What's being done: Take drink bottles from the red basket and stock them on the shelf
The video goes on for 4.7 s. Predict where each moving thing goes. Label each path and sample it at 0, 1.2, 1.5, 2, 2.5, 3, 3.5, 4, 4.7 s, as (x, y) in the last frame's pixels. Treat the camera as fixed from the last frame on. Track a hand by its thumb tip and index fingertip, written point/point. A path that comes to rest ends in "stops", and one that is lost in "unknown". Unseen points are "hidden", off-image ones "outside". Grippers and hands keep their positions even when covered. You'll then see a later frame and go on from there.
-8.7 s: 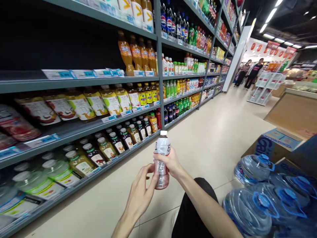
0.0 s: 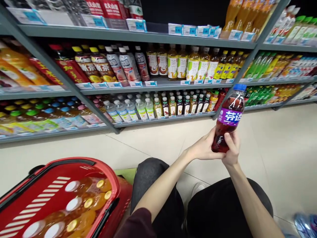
purple grape Fanta bottle with blue cap: (228, 119) (226, 122) (221, 123) (220, 122) (206, 124) (191, 128) (192, 128) (192, 124) (186, 138)
left hand: (226, 157)/(224, 125) (221, 134)/(218, 117) (222, 134)/(215, 114) (221, 132)/(213, 115) (213, 126)/(208, 119) (180, 121)/(203, 117) (181, 121)/(203, 116) (178, 114)/(204, 116) (170, 114)/(187, 106)
right hand: (226, 133)/(224, 132) (228, 134)/(221, 127) (224, 133)/(219, 131) (224, 133)/(219, 132) (210, 135)/(212, 133) (184, 160)/(200, 145) (182, 161)/(200, 146) (193, 154)/(200, 138) (190, 159)/(184, 167)

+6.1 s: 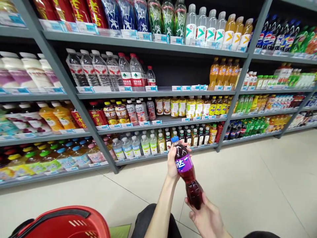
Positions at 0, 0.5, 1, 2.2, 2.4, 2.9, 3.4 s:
purple grape Fanta bottle with blue cap: (187, 172) (188, 175) (188, 149) (163, 122) (162, 122) (169, 124) (193, 133)
left hand: (176, 147)/(182, 143) (184, 148)/(188, 148) (178, 148)/(184, 143) (167, 147)/(156, 140) (166, 147)/(154, 140) (169, 150)/(159, 139) (193, 158)/(183, 149)
right hand: (201, 191)/(193, 187) (184, 195)/(189, 182) (183, 156)/(188, 149) (158, 124)/(157, 129) (157, 125)/(155, 129) (172, 124)/(162, 125) (203, 120)/(186, 123)

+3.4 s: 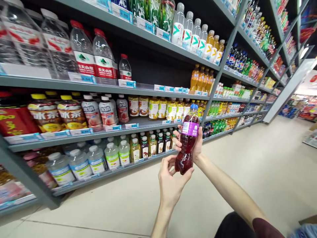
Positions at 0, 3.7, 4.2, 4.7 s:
purple grape Fanta bottle with blue cap: (188, 139) (147, 68) (153, 75) (153, 75)
right hand: (201, 125)/(180, 128) (142, 77)/(149, 73) (158, 89)/(160, 81) (192, 196)/(181, 194)

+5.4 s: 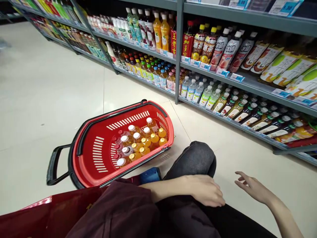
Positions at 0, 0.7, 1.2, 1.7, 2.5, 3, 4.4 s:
orange Fanta bottle with yellow cap: (162, 142) (162, 142) (162, 142) (190, 147) (311, 168) (294, 167) (273, 170)
left hand: (220, 209)/(215, 208) (170, 129)/(173, 127) (162, 141)/(165, 138) unknown
right hand: (235, 179)/(234, 174) (239, 180)/(238, 175) (243, 179)/(241, 172) (249, 181)/(245, 171) (256, 172)/(270, 166) (263, 171)/(263, 168) (247, 171)/(244, 170)

